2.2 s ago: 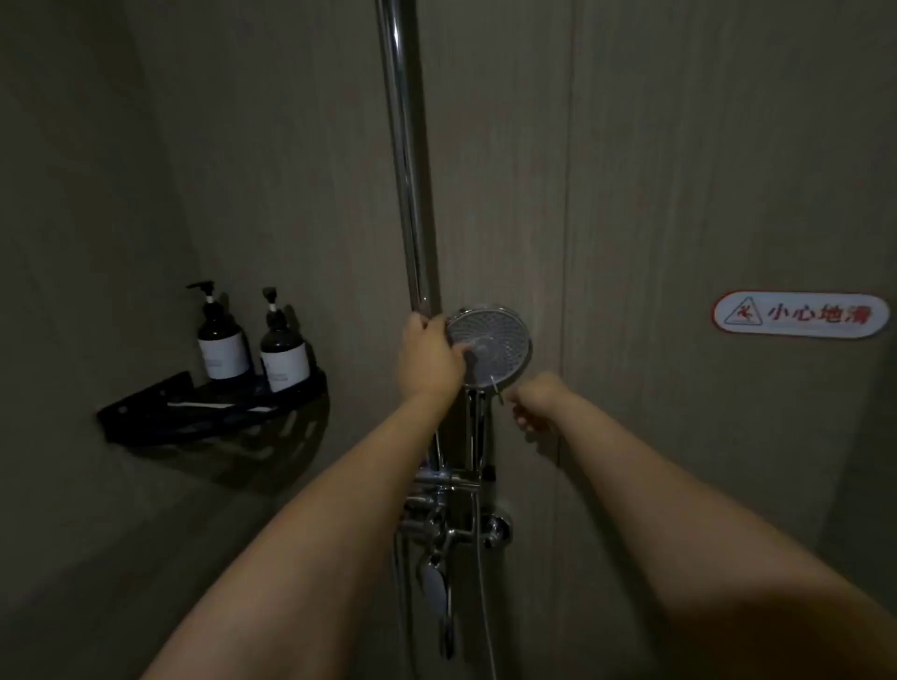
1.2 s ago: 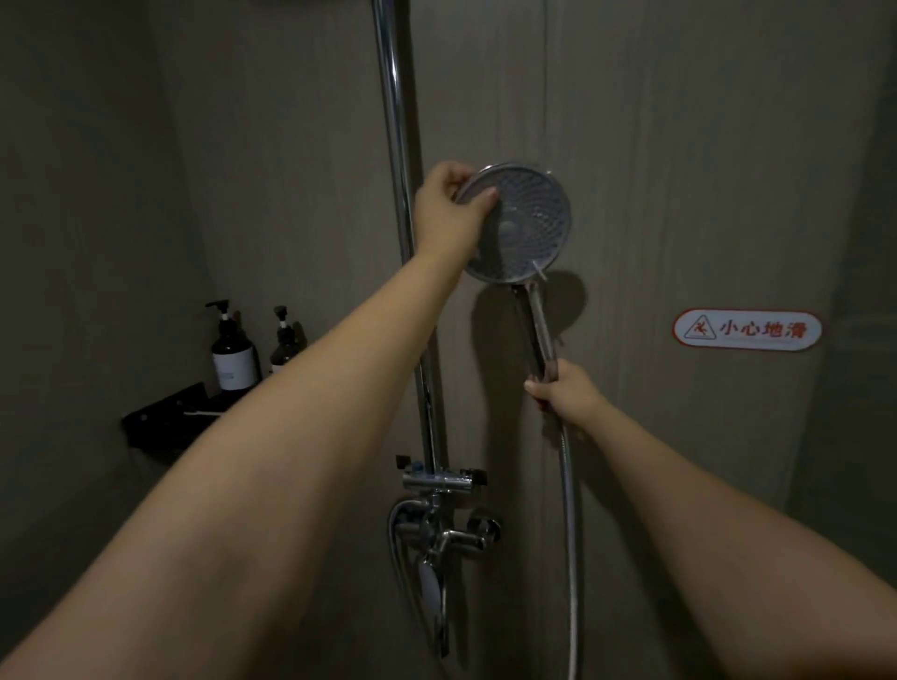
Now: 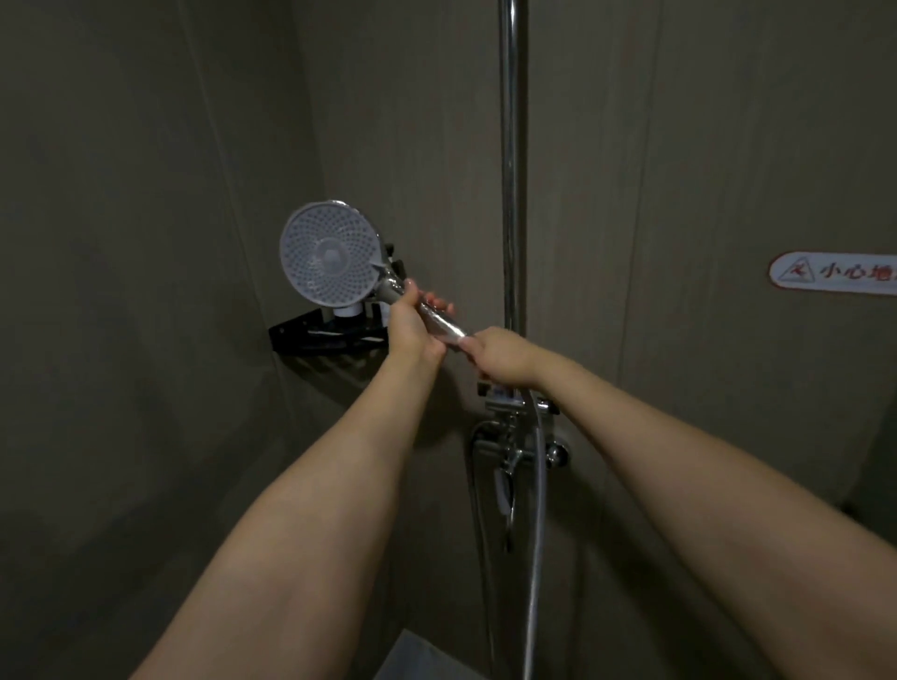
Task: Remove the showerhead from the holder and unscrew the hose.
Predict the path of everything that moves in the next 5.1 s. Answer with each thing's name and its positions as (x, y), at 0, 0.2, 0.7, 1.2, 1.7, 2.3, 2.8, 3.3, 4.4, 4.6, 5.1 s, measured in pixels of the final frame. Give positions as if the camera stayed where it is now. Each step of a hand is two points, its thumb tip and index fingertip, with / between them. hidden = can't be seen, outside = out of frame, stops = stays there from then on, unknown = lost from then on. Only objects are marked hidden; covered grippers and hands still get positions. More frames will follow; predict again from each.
round chrome handheld showerhead: (336, 259) (349, 258) (357, 268) (345, 262) (331, 273) (327, 278) (329, 267) (336, 281) (329, 283) (336, 278) (345, 279)
metal shower hose: (537, 561) (575, 575) (537, 584) (517, 566) (538, 568) (513, 575) (533, 575) (517, 608) (516, 585) stops
left hand: (416, 280)/(424, 291) (431, 291)/(434, 302) (451, 298)/(447, 305) (441, 294)/(437, 299) (425, 299)/(423, 307) (426, 304)/(422, 311) (427, 300)/(423, 303) (432, 310)/(429, 319) (428, 312)/(424, 317) (434, 311)/(430, 318) (440, 313)/(435, 318)
right hand: (454, 338)/(468, 367) (445, 379)/(462, 390) (462, 383)/(481, 388) (465, 368)/(473, 381) (466, 366)/(466, 378) (465, 361)/(460, 385) (458, 364)/(463, 379) (457, 392)/(472, 397) (468, 373)/(466, 393) (474, 379)/(469, 391) (473, 388)/(466, 397)

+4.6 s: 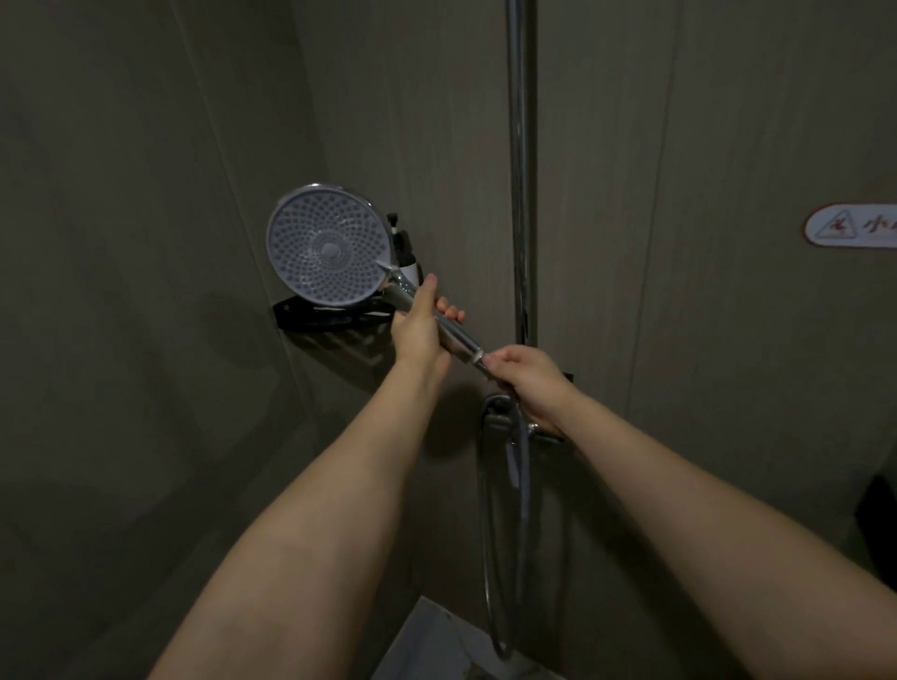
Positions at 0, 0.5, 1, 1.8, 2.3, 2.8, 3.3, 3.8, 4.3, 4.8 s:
round chrome handheld showerhead: (334, 250) (343, 251) (347, 240) (344, 254) (343, 268) (359, 255) (369, 257) (399, 261) (397, 279) (383, 277)
metal shower hose: (523, 561) (530, 562) (535, 568) (540, 564) (559, 568) (545, 553) (574, 534) (576, 511) (567, 517) (541, 498)
left hand: (439, 282)/(434, 290) (445, 284)/(439, 290) (449, 281)/(441, 286) (445, 287)/(438, 295) (447, 287)/(443, 295) (457, 293)/(451, 301) (454, 303)/(446, 310) (471, 309)/(463, 316) (461, 323)/(451, 330) (446, 322)/(437, 330)
right hand: (482, 353)/(477, 366) (481, 362)/(474, 372) (480, 358)/(477, 371) (478, 354)/(470, 366) (489, 368)/(499, 371) (545, 313)/(534, 324) (568, 346)/(573, 347) (584, 347)/(586, 348) (558, 360)/(559, 364) (556, 346)/(563, 350)

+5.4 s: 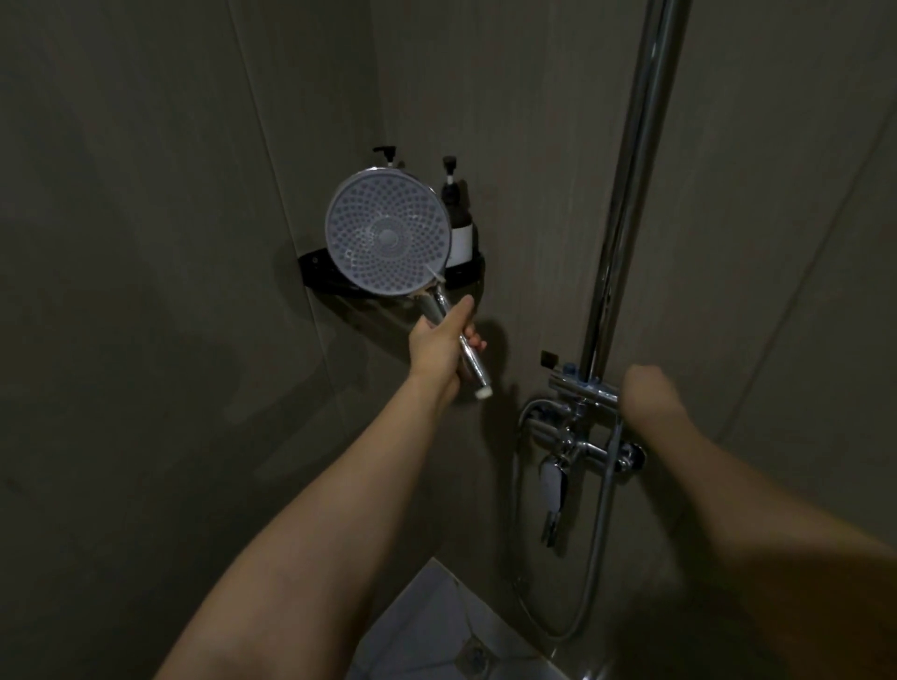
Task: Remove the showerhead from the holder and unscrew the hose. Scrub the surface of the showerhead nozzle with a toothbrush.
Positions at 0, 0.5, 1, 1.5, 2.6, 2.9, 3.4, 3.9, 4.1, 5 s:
round chrome handheld showerhead: (392, 240) (318, 213) (269, 228) (268, 193) (384, 279) (434, 316) (434, 314) (440, 325) (437, 324) (434, 317)
metal shower hose: (596, 561) (588, 598) stops
white toothbrush: (386, 271) (386, 271) (386, 271) (387, 273) (459, 229) (423, 309) (417, 326) (461, 283) (488, 270) (469, 284)
left hand: (471, 301)/(458, 309) (418, 270)/(409, 281) (329, 267)/(339, 258) (309, 231)/(318, 224) (412, 327)/(418, 332) (468, 357)/(478, 361) (481, 359)/(489, 356) (483, 367)/(487, 370) (478, 367)/(483, 372) (475, 361)/(480, 362)
right hand: (640, 388)/(638, 389) (495, 365)/(494, 357) (385, 334)/(385, 336) (388, 268)/(398, 270) (473, 252)/(460, 269) (438, 313)/(472, 352) (433, 322)/(457, 335) (471, 289)/(492, 304) (495, 281)/(511, 297) (479, 296)/(494, 307)

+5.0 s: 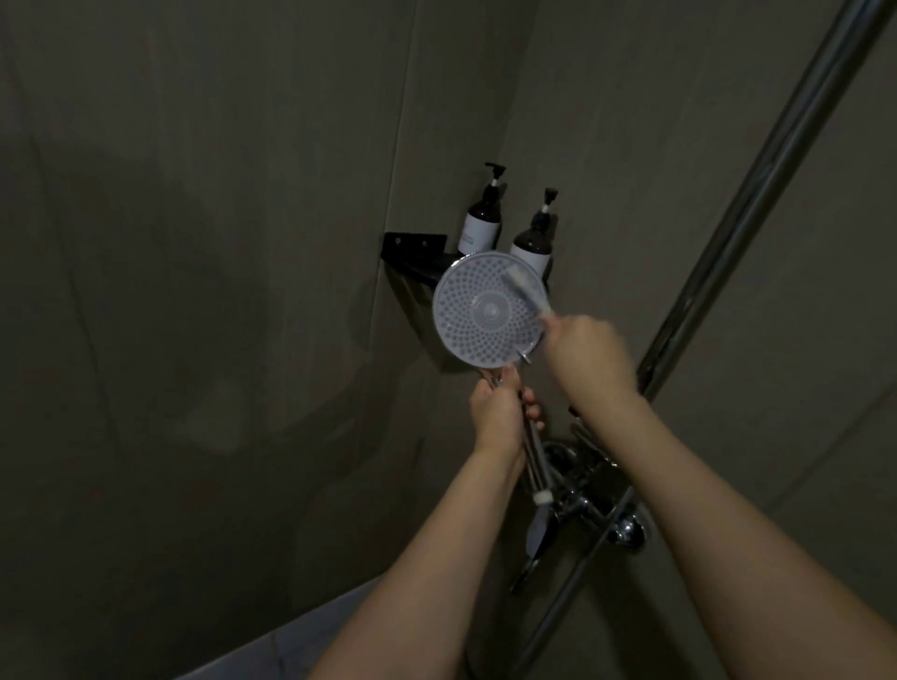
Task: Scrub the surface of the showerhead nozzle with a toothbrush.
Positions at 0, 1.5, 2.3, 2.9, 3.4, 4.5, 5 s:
round chrome handheld showerhead: (492, 315) (476, 311) (490, 311) (494, 306) (507, 310) (521, 304) (520, 303)
white toothbrush: (534, 297) (556, 325) (565, 317) (546, 306) (562, 263) (531, 257) (540, 286)
left hand: (515, 370)/(519, 371) (498, 362)/(507, 368) (511, 363)/(518, 369) (513, 365)/(519, 367) (523, 365)/(530, 371) (537, 362)/(547, 368) (537, 362)/(543, 365)
right hand: (541, 308)/(550, 327) (566, 327)/(579, 355) (566, 334)/(560, 367) (549, 316)/(551, 356) (562, 285)/(566, 327) (539, 273)/(542, 293) (541, 302)/(549, 341)

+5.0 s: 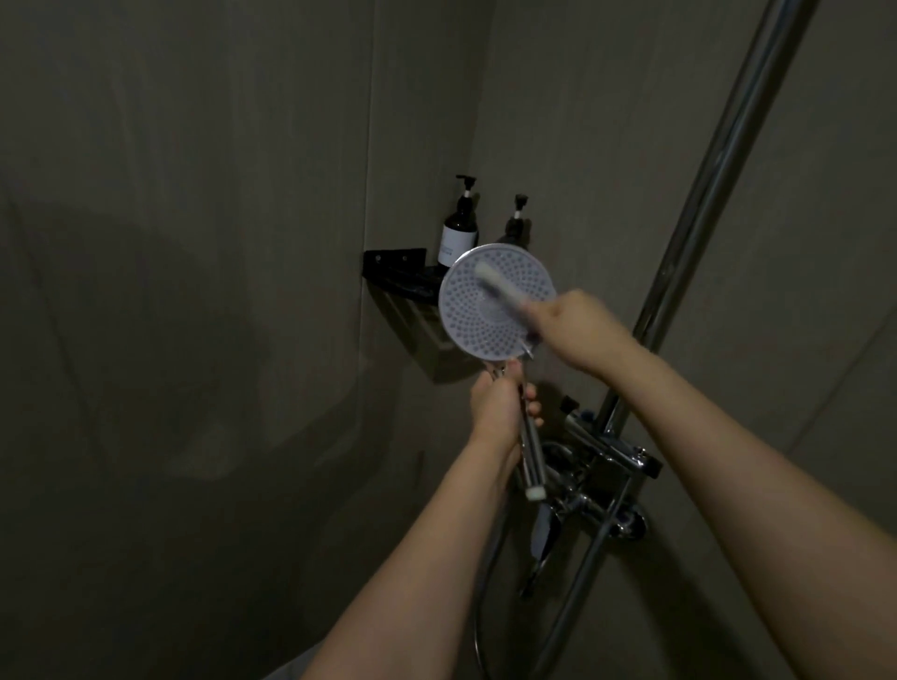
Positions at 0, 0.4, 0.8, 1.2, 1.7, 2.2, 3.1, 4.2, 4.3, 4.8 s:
round chrome handheld showerhead: (498, 308) (494, 309) (489, 283) (495, 266) (489, 272) (472, 268) (482, 279) (526, 317) stops
white toothbrush: (510, 292) (517, 352) (529, 334) (536, 410) (540, 388) (550, 432) (555, 416) (579, 269) (526, 315) (543, 306)
left hand: (519, 365)/(525, 367) (477, 346)/(534, 371) (452, 319)/(522, 338) (452, 300)/(519, 322) (453, 307)/(516, 328) (437, 303)/(501, 325) (446, 312)/(504, 340) (520, 363)/(525, 375) stops
right hand: (516, 306)/(527, 343) (534, 334)/(562, 370) (544, 340)/(556, 370) (560, 403)/(569, 414) (560, 382)/(556, 393) (562, 424)/(563, 433) (570, 413)/(573, 428) (593, 288)/(592, 300) (570, 303)/(571, 311) (579, 310)/(583, 317)

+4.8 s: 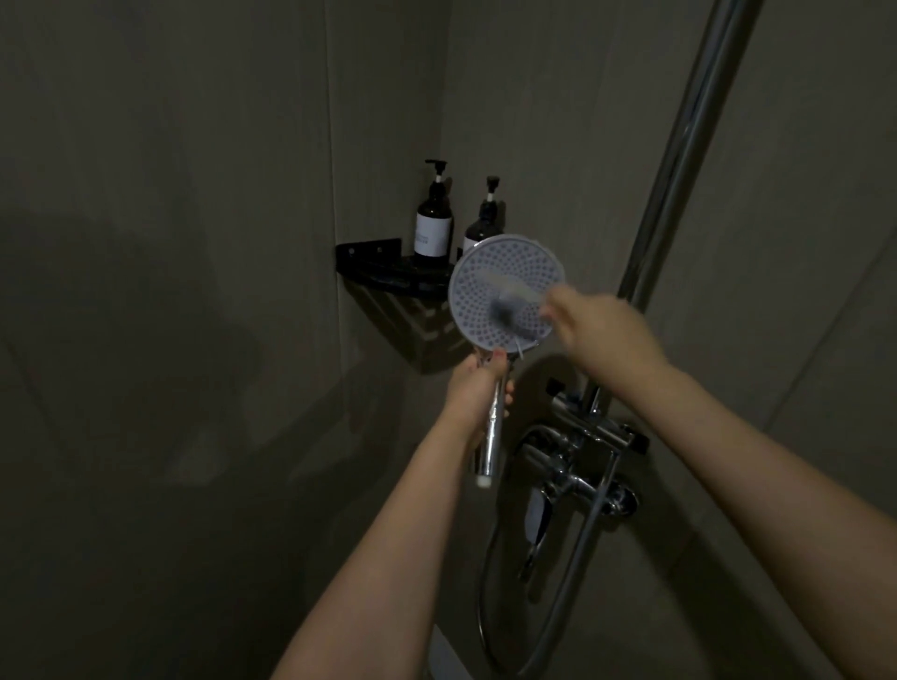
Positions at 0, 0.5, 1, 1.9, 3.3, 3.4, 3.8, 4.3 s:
round chrome handheld showerhead: (506, 300) (452, 309) (466, 318) (474, 351) (472, 353) (469, 352) (476, 354) (473, 368)
white toothbrush: (517, 289) (541, 327) (536, 422) (523, 449) (517, 461) (514, 461) (529, 461) (505, 477)
left hand: (503, 350)/(509, 359) (492, 351)/(511, 354) (496, 368)/(513, 375) (495, 398)/(502, 404) (492, 403)/(502, 409) (489, 402)/(500, 407) (499, 402)/(512, 405) (484, 418)/(493, 420)
right hand: (554, 290)/(559, 297) (558, 349)/(548, 343) (549, 399)/(550, 395) (551, 445)/(549, 449) (547, 446)/(547, 454) (548, 445)/(544, 453) (542, 447)/(543, 448) (548, 453)/(552, 464)

